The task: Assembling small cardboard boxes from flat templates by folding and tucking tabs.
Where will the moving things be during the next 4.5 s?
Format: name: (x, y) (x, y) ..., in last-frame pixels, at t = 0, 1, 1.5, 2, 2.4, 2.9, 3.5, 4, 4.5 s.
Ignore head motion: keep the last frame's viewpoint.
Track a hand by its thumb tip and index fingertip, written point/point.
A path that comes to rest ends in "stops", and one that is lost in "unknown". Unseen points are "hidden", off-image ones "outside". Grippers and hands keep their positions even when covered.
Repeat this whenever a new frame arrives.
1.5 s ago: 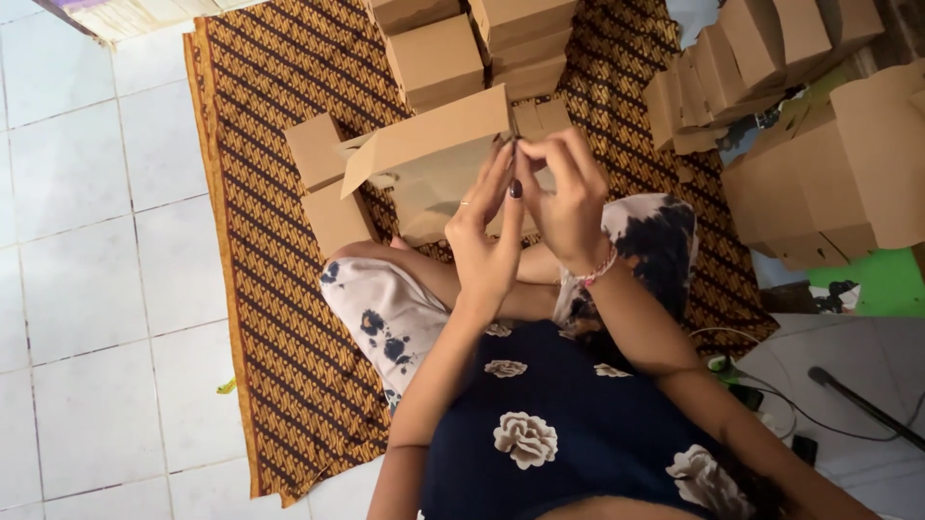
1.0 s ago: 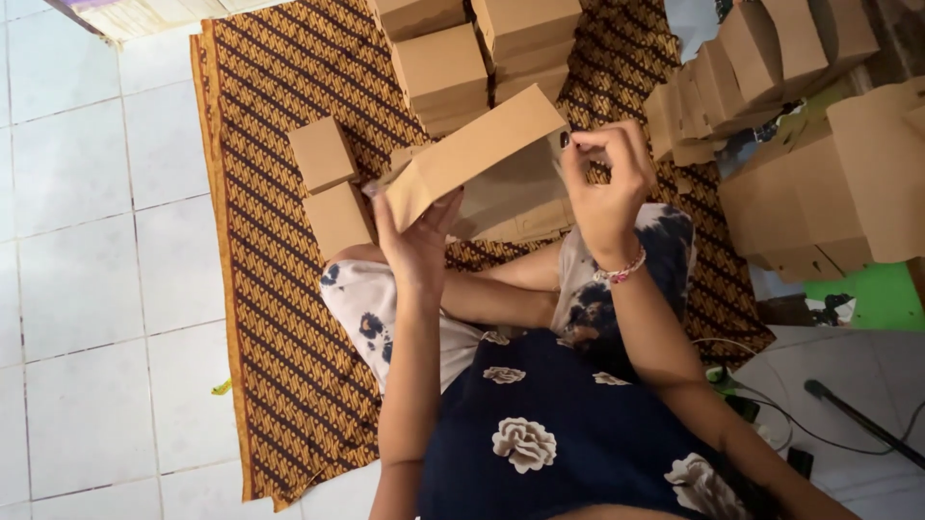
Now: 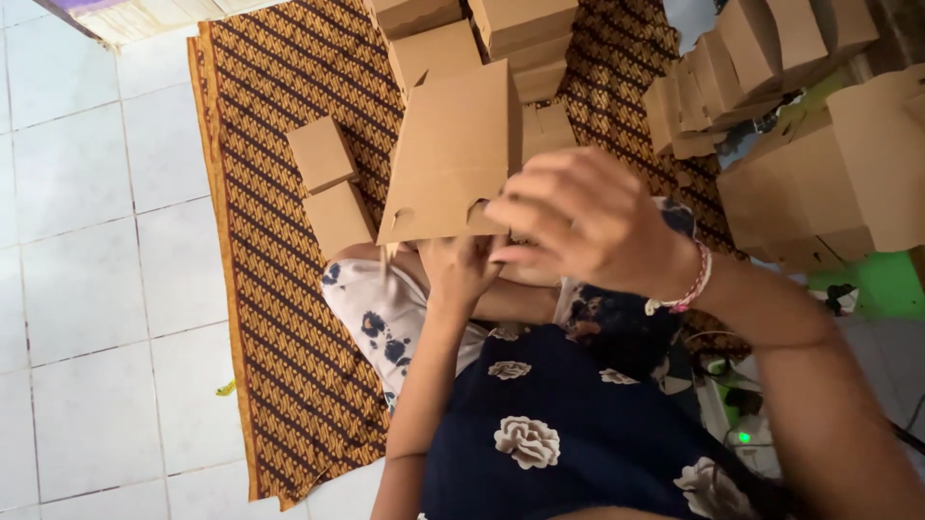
brown cardboard box template: (451, 159) (469, 202) (457, 198) (458, 193) (458, 190) (461, 187) (457, 186) (456, 199) (506, 182)
left hand: (501, 229)/(484, 203) (516, 194)/(535, 191) (504, 182)/(516, 168) (499, 180)/(510, 166) (496, 179)/(505, 161) (502, 185)/(507, 159) (486, 179)/(497, 172) (523, 190)/(523, 166) (428, 162)/(492, 172)
right hand: (488, 245)/(494, 193) (508, 147)/(508, 147) (520, 157)/(520, 153) (520, 153)/(520, 151) (520, 152)/(520, 148) (522, 149)/(520, 148) (528, 171)/(522, 156) (516, 175)/(511, 174) (526, 148)/(529, 155)

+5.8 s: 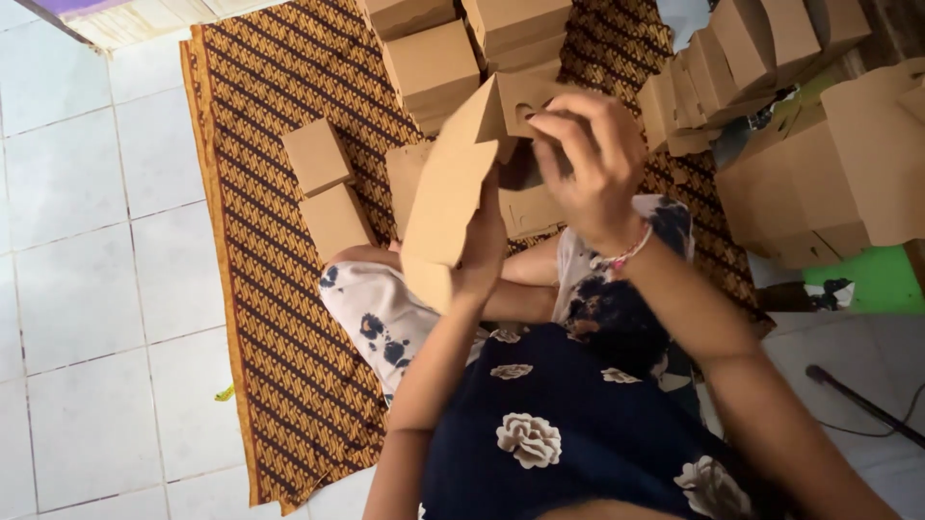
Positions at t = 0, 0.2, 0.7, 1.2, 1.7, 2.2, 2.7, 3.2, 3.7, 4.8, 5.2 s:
brown cardboard box template: (462, 181) (462, 186) (462, 185) (462, 185) (460, 182) (466, 172) (461, 156) (456, 160) (505, 185) (507, 168) (489, 154)
left hand: (493, 175)/(471, 158) (492, 178)/(474, 160) (475, 192)/(470, 171) (407, 232)/(415, 208) (467, 194)/(481, 167) (505, 170)/(497, 153) (494, 193)/(489, 191) (523, 194)/(511, 191) (477, 153)/(497, 159) (483, 161)/(479, 146) (516, 174)/(509, 142)
right hand: (536, 116)/(536, 117) (531, 130)/(532, 137) (524, 130)/(529, 140) (517, 130)/(524, 138) (516, 137)/(522, 145) (498, 159)/(503, 162) (505, 202)/(496, 185) (471, 205)/(475, 203) (532, 119)/(538, 121) (546, 130)/(555, 125) (548, 140)/(557, 132)

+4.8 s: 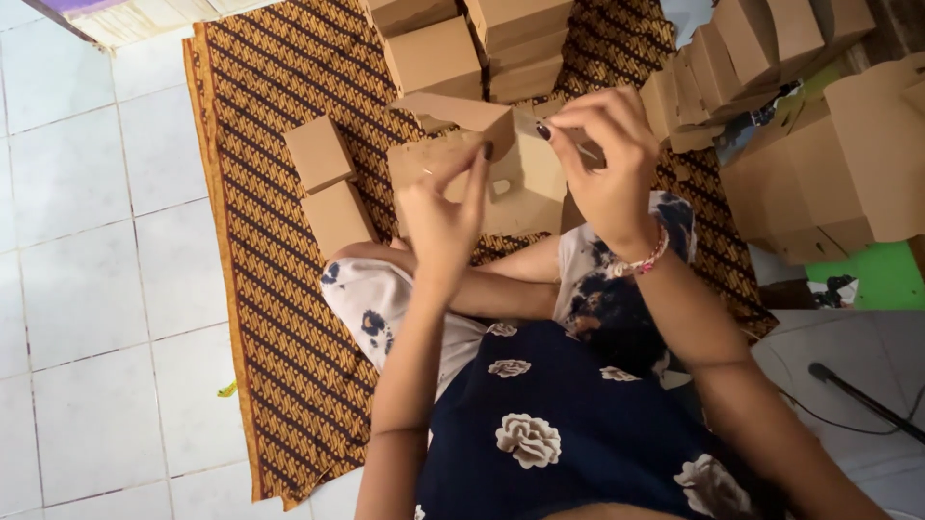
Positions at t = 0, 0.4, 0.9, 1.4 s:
brown cardboard box template: (506, 166) (488, 152) stops
left hand: (482, 159)/(478, 144) (516, 172)/(508, 140) (526, 164)/(516, 140) (519, 164)/(513, 137)
right hand: (546, 128)/(555, 123) (547, 138)/(557, 130) (540, 145)/(552, 136) (541, 134)/(543, 139)

